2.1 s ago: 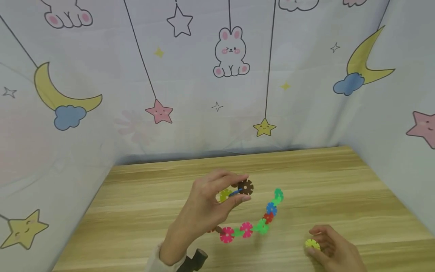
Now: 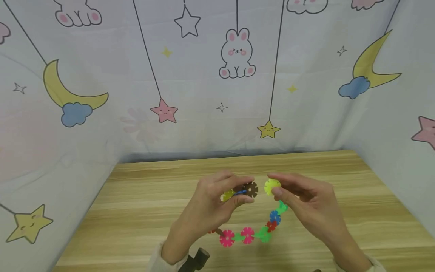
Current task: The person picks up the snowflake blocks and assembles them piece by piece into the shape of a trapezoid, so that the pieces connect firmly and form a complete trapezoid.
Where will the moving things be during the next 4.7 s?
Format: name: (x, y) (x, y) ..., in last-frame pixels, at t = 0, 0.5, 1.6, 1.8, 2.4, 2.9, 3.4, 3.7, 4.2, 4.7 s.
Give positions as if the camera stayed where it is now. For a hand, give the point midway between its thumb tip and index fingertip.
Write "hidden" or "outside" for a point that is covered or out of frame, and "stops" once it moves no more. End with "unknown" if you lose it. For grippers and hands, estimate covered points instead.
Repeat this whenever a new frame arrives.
multicolored chain of snowflake blocks: (227, 238) (228, 240) (218, 238) (222, 236) (232, 251) (226, 242) (225, 236) (223, 231) (218, 229) (223, 228)
neon yellow snowflake block: (273, 187) (267, 188) (259, 194) (260, 194) (259, 193) (250, 187) (253, 190) (255, 191) (255, 196) (256, 194)
left hand: (250, 191) (252, 194) (253, 199) (252, 198) (251, 196) (243, 192) (245, 196) (245, 199) (246, 204) (247, 203)
right hand: (268, 184) (263, 185) (259, 196) (259, 195) (263, 190) (275, 189) (277, 186) (274, 180) (266, 184) (264, 186)

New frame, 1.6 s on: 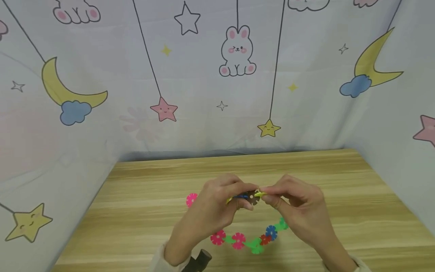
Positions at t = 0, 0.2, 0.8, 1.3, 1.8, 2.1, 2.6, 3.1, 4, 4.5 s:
multicolored chain of snowflake blocks: (218, 237) (222, 236) (232, 251) (226, 242) (225, 235) (223, 231) (218, 228) (223, 228) (234, 220) (248, 216)
neon yellow snowflake block: (260, 194) (260, 194) (260, 193) (251, 186) (253, 189) (255, 191) (255, 196) (257, 194) (253, 177) (231, 161)
left hand: (253, 198) (253, 198) (251, 196) (243, 191) (245, 196) (246, 198) (246, 203) (247, 202) (243, 184) (226, 163)
right hand: (259, 196) (259, 194) (263, 189) (275, 189) (277, 185) (274, 179) (266, 184) (265, 185) (267, 176) (270, 175)

